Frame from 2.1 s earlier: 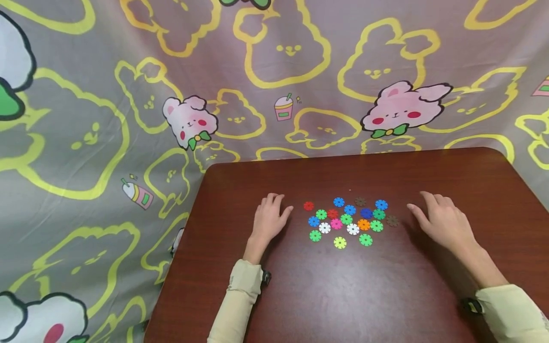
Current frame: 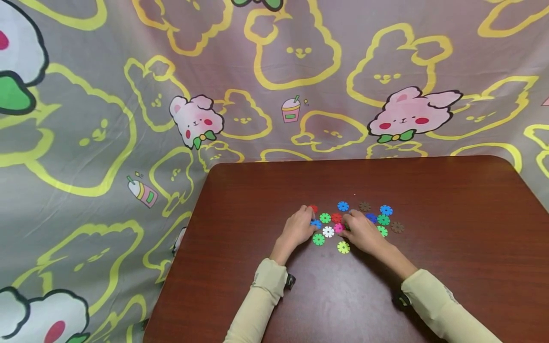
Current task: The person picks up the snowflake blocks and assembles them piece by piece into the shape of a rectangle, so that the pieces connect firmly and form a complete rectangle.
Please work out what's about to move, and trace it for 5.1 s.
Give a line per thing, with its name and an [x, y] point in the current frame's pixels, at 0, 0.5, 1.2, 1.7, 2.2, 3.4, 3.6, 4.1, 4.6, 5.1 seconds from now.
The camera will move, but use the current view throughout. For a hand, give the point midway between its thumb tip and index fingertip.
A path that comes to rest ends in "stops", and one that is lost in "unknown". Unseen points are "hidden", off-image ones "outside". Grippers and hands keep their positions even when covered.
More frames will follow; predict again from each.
blue snowflake block: [317, 224] [315, 223] [323, 220] [329, 219] stops
left hand: [315, 224] [317, 226] [326, 220] [330, 219] stops
right hand: [342, 231] [339, 228] [340, 222] stops

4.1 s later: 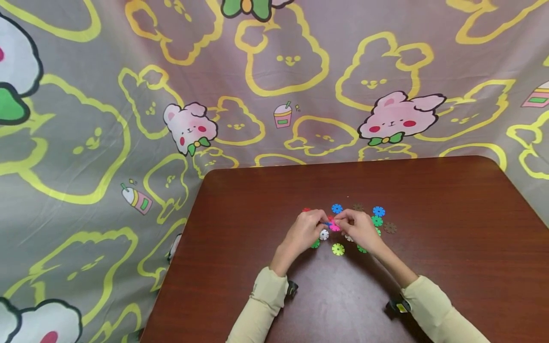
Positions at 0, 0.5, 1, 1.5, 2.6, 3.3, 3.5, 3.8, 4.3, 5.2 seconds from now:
blue snowflake block: [327, 224] [324, 223] [324, 222] [316, 217] [307, 214] stops
pink snowflake block: [334, 225] [333, 224] [332, 223] [326, 219] [318, 216] [322, 216] [324, 216] [324, 216] [326, 217] [320, 217]
white snowflake block: [323, 234] [323, 234] [323, 234] [323, 234] [325, 231] [333, 217] [333, 216] [333, 215] [335, 215] [330, 216]
left hand: [328, 224] [326, 225] [326, 224] [320, 219] [314, 214] [321, 216] stops
right hand: [335, 222] [334, 221] [335, 220] [335, 218] [324, 231] [334, 216] stops

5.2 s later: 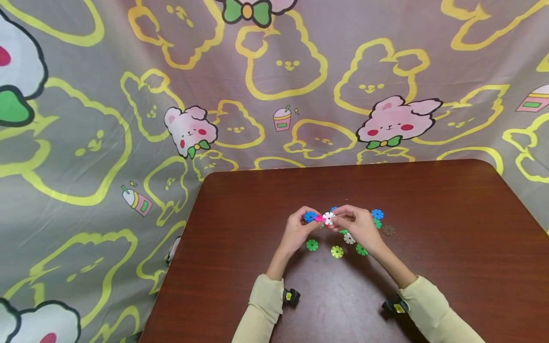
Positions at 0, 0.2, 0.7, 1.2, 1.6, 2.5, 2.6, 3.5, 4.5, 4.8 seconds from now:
white snowflake block: [349, 238] [349, 238] [349, 238] [348, 237] [347, 238] [343, 221] stops
right hand: [331, 218] [332, 218] [336, 219] [349, 239] [349, 239] [343, 218] [342, 218] [338, 218] [339, 217] [342, 216]

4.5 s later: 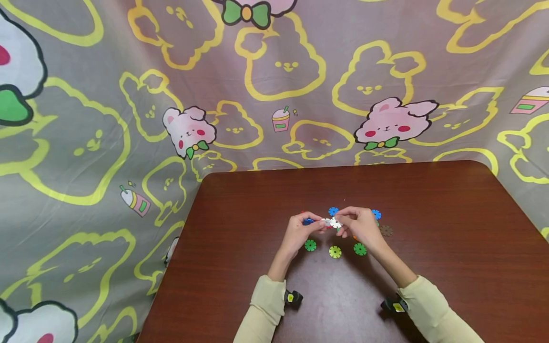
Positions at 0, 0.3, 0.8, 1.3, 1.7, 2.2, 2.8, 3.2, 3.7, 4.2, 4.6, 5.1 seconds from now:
white snowflake block: [335, 223] [339, 221] [338, 222] [334, 222] [335, 219] [331, 213] [330, 214] [328, 214] [329, 213] [332, 215] stops
orange snowflake block: [357, 236] [357, 236] [357, 236] [357, 236] [357, 236] [357, 236] [357, 234] [355, 228] [354, 218] [352, 216] [348, 216] [346, 217]
left hand: [324, 222] [322, 220] [325, 220] [325, 222] [322, 218] [318, 214] [316, 212] [319, 212] [321, 215] [326, 217] stops
right hand: [337, 217] [340, 216] [339, 217] [335, 217] [336, 213] [350, 221] [357, 235] [355, 230] [353, 220] [351, 216] [349, 218] [346, 220]

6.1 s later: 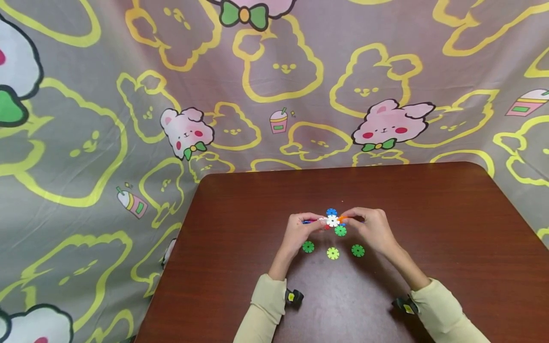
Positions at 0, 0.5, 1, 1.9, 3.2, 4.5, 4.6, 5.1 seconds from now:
green snowflake block: [341, 231] [341, 231] [341, 231] [341, 231] [340, 233] [341, 229] [342, 227] [349, 216]
right hand: [343, 220] [341, 222] [341, 217] [342, 217] [342, 239] [342, 231] [343, 229] [349, 214]

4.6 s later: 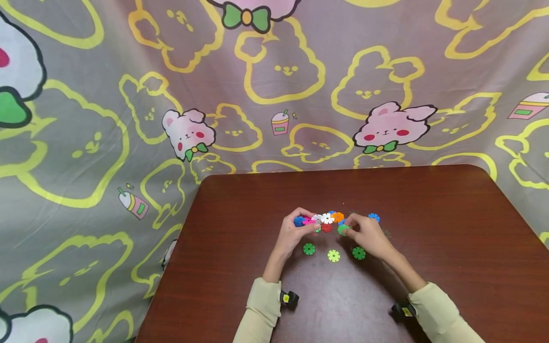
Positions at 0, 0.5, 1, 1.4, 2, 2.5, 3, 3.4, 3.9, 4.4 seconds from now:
green snowflake block: [343, 229] [350, 218] [350, 218] [349, 219] [350, 220] [350, 223] [347, 221] stops
right hand: [344, 231] [350, 217] [350, 215] [349, 216] [349, 216] [349, 218] [347, 217] [348, 217] [349, 216] [359, 211]

